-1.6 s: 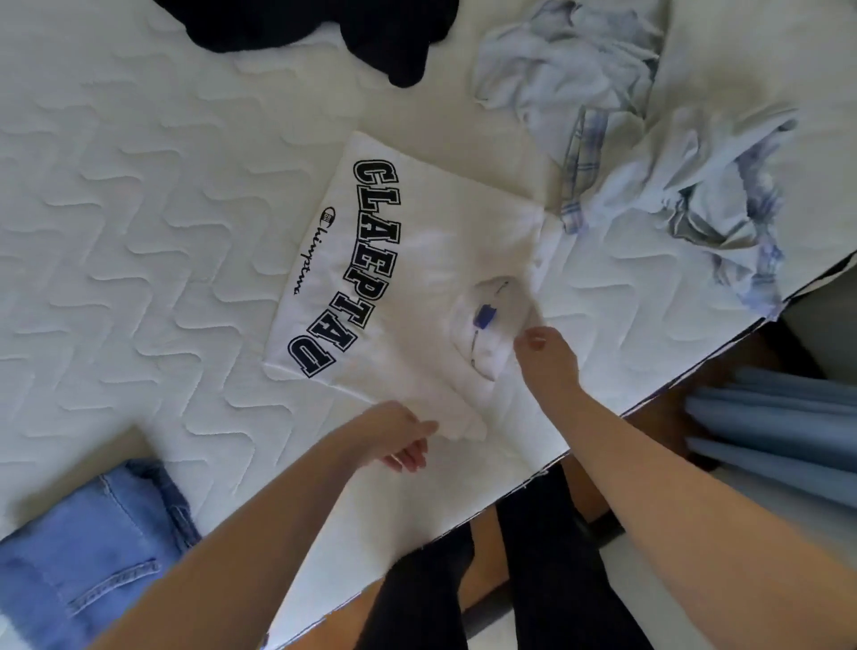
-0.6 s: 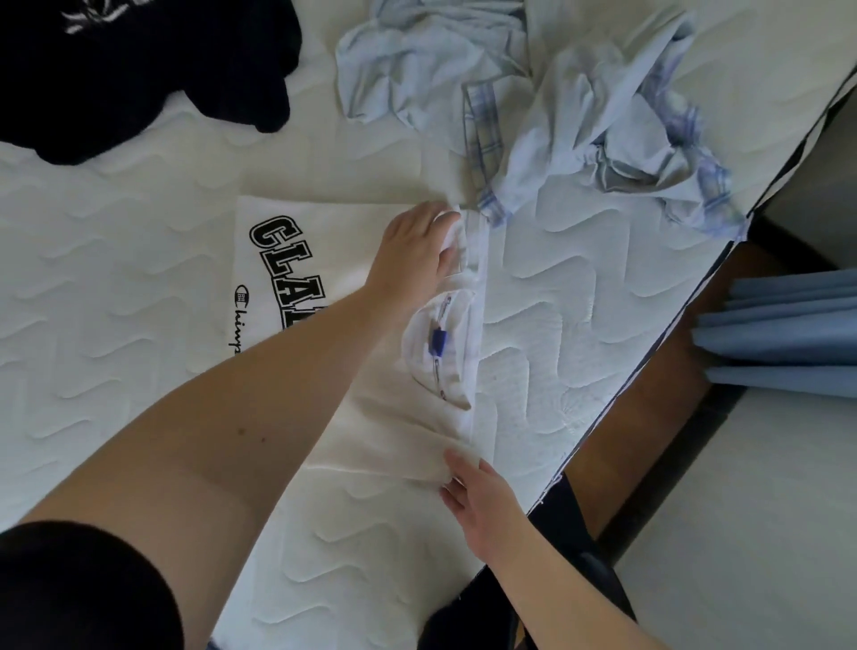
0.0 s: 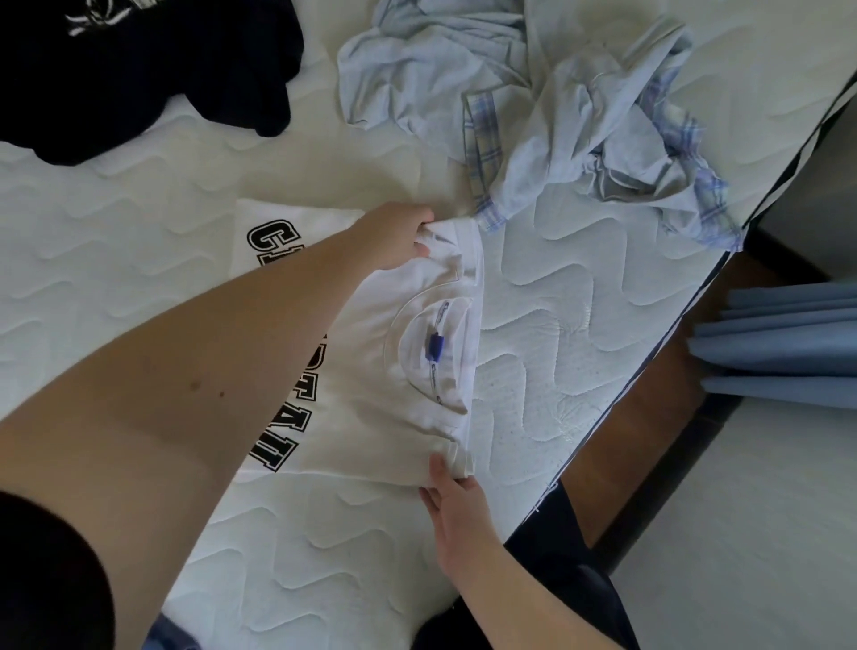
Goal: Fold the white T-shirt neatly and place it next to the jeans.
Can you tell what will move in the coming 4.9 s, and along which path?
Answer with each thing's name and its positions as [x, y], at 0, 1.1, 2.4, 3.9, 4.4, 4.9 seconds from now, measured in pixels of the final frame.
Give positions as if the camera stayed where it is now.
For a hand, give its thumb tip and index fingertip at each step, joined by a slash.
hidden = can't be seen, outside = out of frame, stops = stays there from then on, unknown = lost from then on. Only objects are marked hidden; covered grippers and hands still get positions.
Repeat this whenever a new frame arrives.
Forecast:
white T-shirt with black lettering: [362, 346] outside hidden outside outside outside
left hand: [427, 249]/[420, 230] outside unknown
right hand: [428, 458]/[427, 451] [811, 533]/[689, 496] unknown

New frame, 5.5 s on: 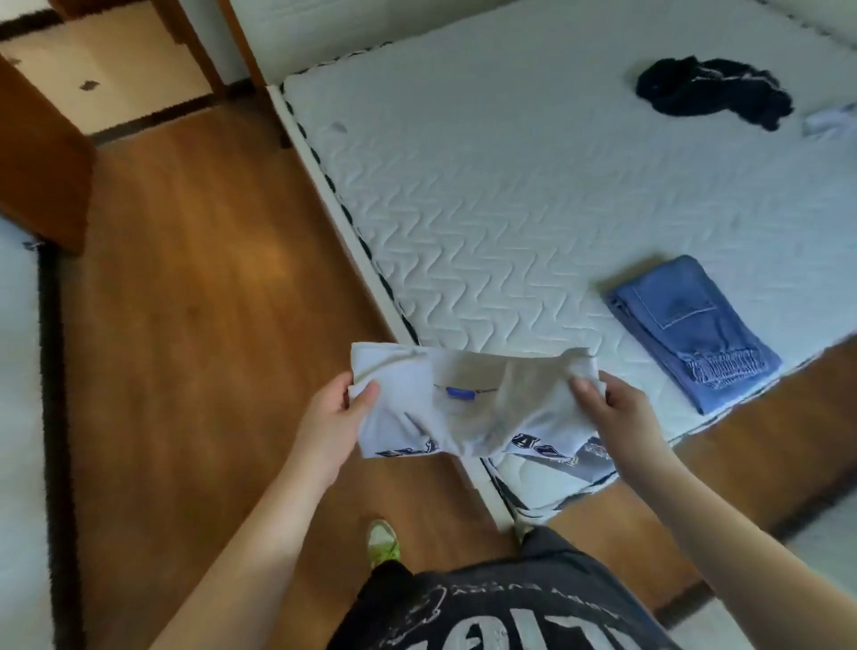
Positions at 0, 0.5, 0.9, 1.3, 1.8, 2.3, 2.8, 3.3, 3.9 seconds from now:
white T-shirt with black lettering: [471, 413] [489, 440] [538, 435] [565, 407] [585, 378] [588, 383] [577, 395] stops
left hand: [376, 385]/[384, 382] [443, 352]/[453, 350] [496, 348]/[506, 350] [526, 331]/[540, 330] [566, 306]/[573, 306] [589, 302]/[592, 304] [573, 324]/[564, 323] [508, 364]/[510, 357] [489, 359]/[484, 348]
right hand: [570, 380]/[569, 405] [599, 476]/[578, 485] [630, 495]/[613, 491] [647, 466]/[636, 461] [667, 415]/[665, 407] [691, 415]/[691, 406] [668, 424]/[666, 435] [576, 459]/[576, 472] [571, 480]/[577, 499]

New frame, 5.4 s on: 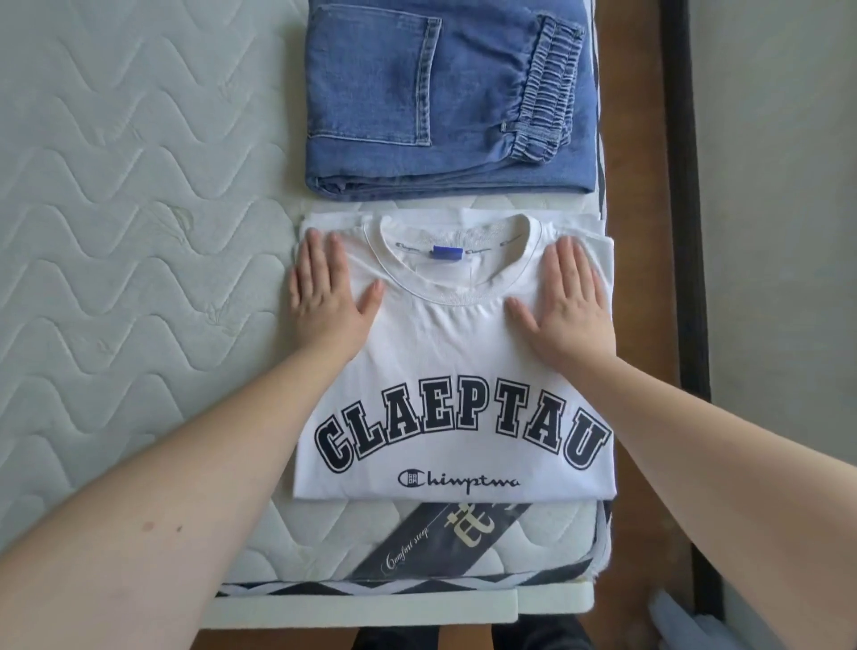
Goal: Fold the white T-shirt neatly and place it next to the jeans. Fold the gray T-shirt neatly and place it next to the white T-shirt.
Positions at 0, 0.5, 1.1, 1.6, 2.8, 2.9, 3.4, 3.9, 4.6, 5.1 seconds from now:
left hand: [376, 285]/[331, 240] [379, 282]/[353, 231] [410, 277]/[389, 224] [353, 343]/[332, 295] unknown
right hand: [513, 296]/[558, 247] [512, 291]/[556, 233] [499, 263]/[530, 208] [539, 376]/[559, 325] unknown

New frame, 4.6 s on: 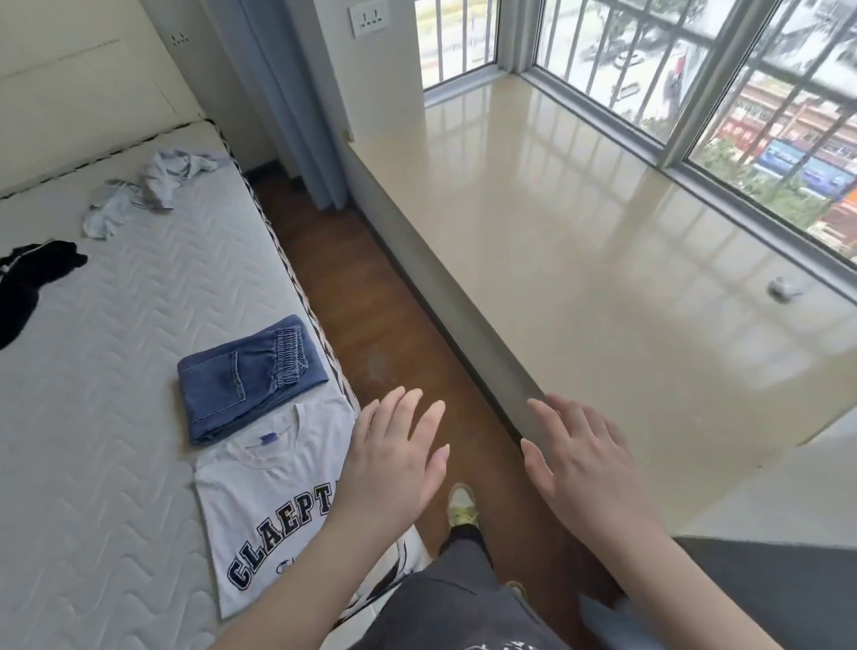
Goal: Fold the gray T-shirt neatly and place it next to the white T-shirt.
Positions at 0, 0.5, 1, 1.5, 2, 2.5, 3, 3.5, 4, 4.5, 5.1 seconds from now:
left hand: [439, 444]/[431, 409] [368, 313]/[361, 287] [332, 217]/[324, 209] [290, 151]/[282, 157] [199, 118]/[193, 119] [198, 103]/[188, 93] [167, 90]/[152, 80] [133, 98]/[119, 97] [139, 116]/[124, 113] [162, 160]/[139, 160] [149, 166]/[154, 171]
right hand: [532, 438]/[542, 409] [444, 286]/[451, 274] [390, 180]/[396, 178] [332, 143]/[331, 131] [251, 117]/[246, 104] [226, 81]/[220, 71] [192, 68]/[183, 59] [146, 69]/[139, 67] [149, 99]/[143, 101] [164, 148]/[166, 152] [176, 163]/[183, 169]

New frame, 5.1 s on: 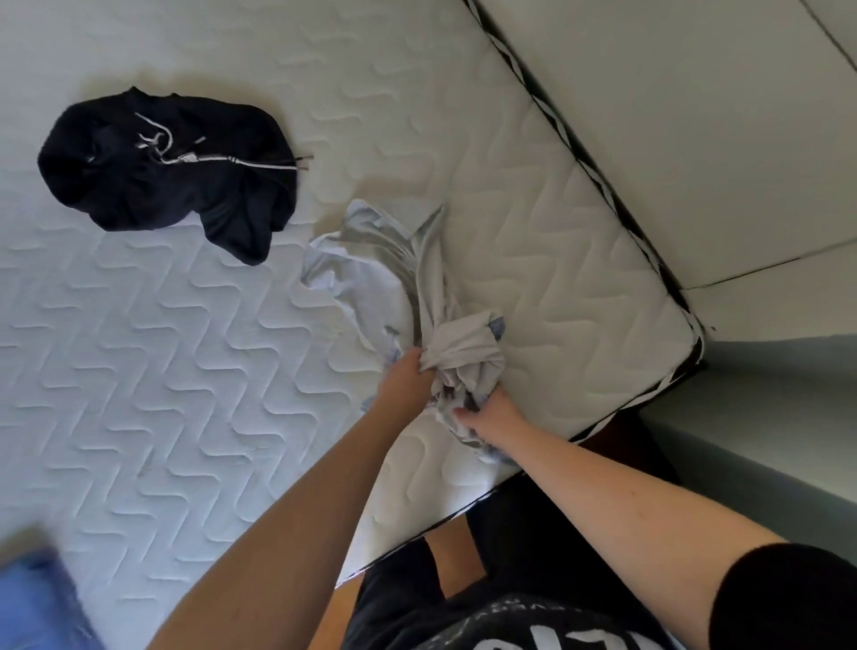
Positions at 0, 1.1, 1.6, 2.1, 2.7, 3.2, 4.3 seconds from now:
gray T-shirt with plaid trim: [415, 315] [181, 514] [34, 495] [35, 482] [1, 473] [79, 509] [85, 553]
left hand: [422, 368]/[428, 361] outside outside outside outside outside outside
right hand: [448, 412]/[473, 387] [136, 512]/[117, 522] [48, 490]/[92, 513] [16, 418]/[67, 426] [87, 576]/[115, 538] outside outside

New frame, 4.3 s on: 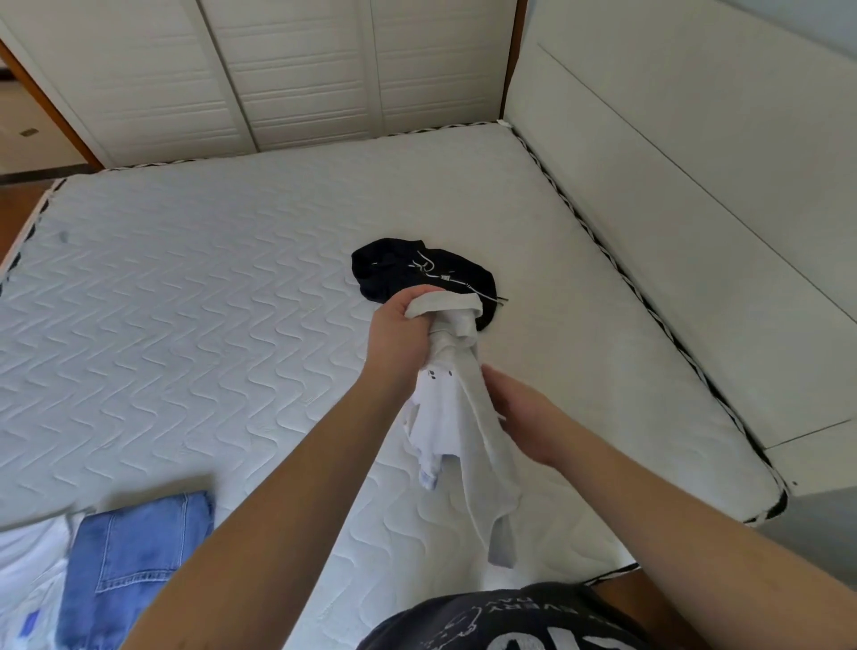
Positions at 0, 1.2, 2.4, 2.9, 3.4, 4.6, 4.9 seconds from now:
gray T-shirt with plaid trim: [455, 409] [442, 404] [444, 505] [404, 462] [407, 416] [406, 276] [422, 370]
left hand: [425, 311]/[445, 293] [392, 324]/[405, 302] [273, 468]/[300, 447] [233, 419]/[245, 426] [242, 373]/[249, 374] [229, 304]/[232, 318] [271, 478]/[271, 474]
right hand: [476, 371]/[460, 377] [454, 466]/[448, 456] [565, 424]/[556, 428] [561, 370]/[543, 363] [566, 322]/[555, 319] [566, 263]/[565, 264] [576, 413]/[577, 406]

